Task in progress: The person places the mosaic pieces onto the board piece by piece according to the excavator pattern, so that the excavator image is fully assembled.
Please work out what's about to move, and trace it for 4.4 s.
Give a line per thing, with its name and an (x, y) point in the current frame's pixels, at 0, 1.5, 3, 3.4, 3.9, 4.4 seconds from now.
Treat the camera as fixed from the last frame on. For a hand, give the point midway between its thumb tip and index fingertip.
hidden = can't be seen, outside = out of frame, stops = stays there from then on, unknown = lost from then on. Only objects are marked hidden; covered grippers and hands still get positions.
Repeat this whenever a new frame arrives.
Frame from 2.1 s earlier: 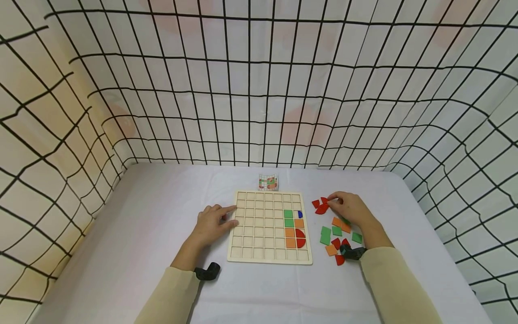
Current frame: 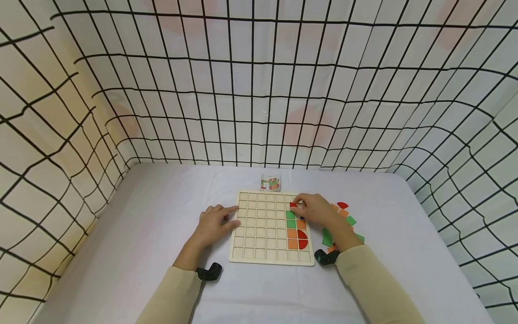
right hand: (295, 207) (295, 208) (310, 209) (330, 211) (338, 209) (335, 208)

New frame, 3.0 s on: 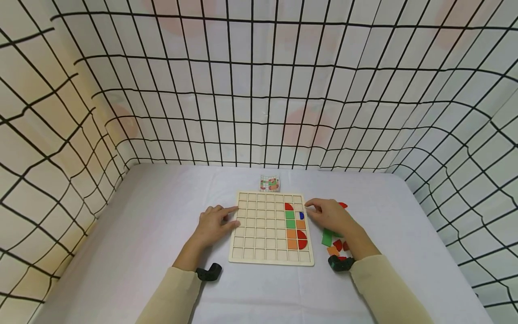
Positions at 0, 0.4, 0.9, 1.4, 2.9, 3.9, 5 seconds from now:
orange square tile: (334, 208) (334, 208) (333, 208) (331, 206) (280, 206) stops
right hand: (309, 209) (330, 211) (337, 209) (334, 208) (283, 206) (319, 203) (316, 204)

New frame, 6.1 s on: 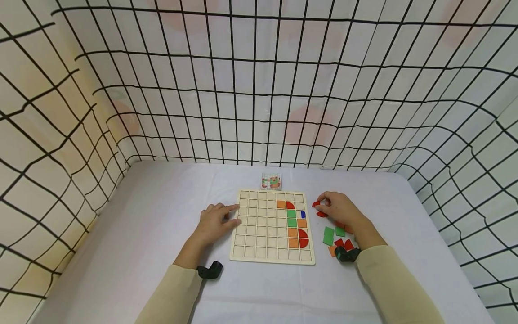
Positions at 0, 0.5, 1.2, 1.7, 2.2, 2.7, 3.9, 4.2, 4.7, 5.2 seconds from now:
red quarter-circle tile: (316, 204) (300, 207) (283, 212) stops
green square tile: (340, 231) (340, 231) (340, 231) (340, 231) (340, 231) (340, 231) (339, 233) (336, 232) (307, 225) (285, 223)
right hand: (319, 205) (304, 208) (288, 214) (287, 213) (314, 203) (335, 211) (343, 237) (342, 235) (312, 228) (289, 226)

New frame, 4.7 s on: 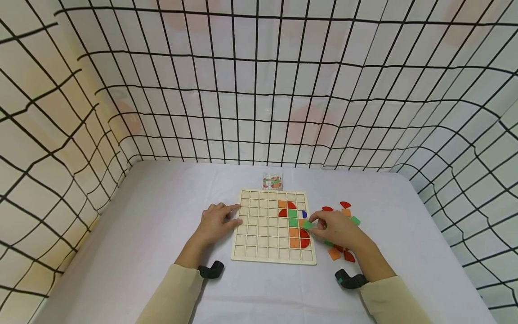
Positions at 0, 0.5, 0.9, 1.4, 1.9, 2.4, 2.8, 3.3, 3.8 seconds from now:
green square tile: (308, 225) (286, 223) stops
orange square tile: (346, 212) (346, 212) (346, 212) (346, 212) (346, 212) (346, 212) (342, 212) (337, 214) (318, 217)
right hand: (313, 228) (290, 226) (288, 224) (293, 223) (331, 219) (354, 214) (348, 215) (342, 216) (322, 220)

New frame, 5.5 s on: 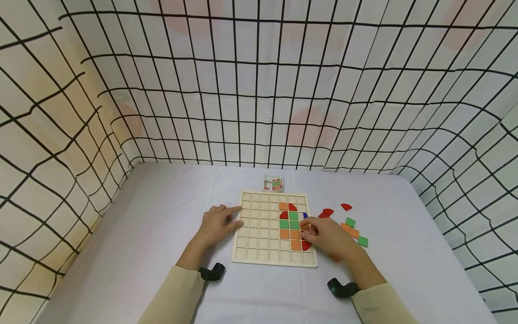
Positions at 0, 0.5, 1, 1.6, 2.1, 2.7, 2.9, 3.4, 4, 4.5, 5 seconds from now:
orange square tile: (346, 228) (346, 228) (344, 228) (334, 230) (310, 238) (290, 245) (287, 245) stops
right hand: (303, 232) (344, 231) (351, 231) (339, 233) (315, 240) (295, 247) (292, 246) (290, 247) (316, 225) (335, 214) (334, 215)

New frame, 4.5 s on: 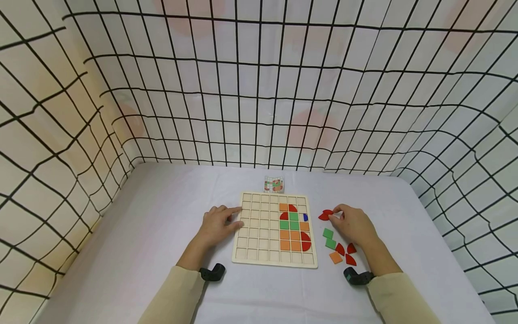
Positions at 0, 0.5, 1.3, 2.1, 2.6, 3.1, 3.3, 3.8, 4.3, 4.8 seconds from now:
red quarter-circle tile: (328, 212) (328, 212) (303, 211) (274, 207) stops
right hand: (335, 215) (334, 216) (309, 213) (279, 208) (278, 207) (279, 208) (283, 206) (312, 205) (330, 227) (333, 235)

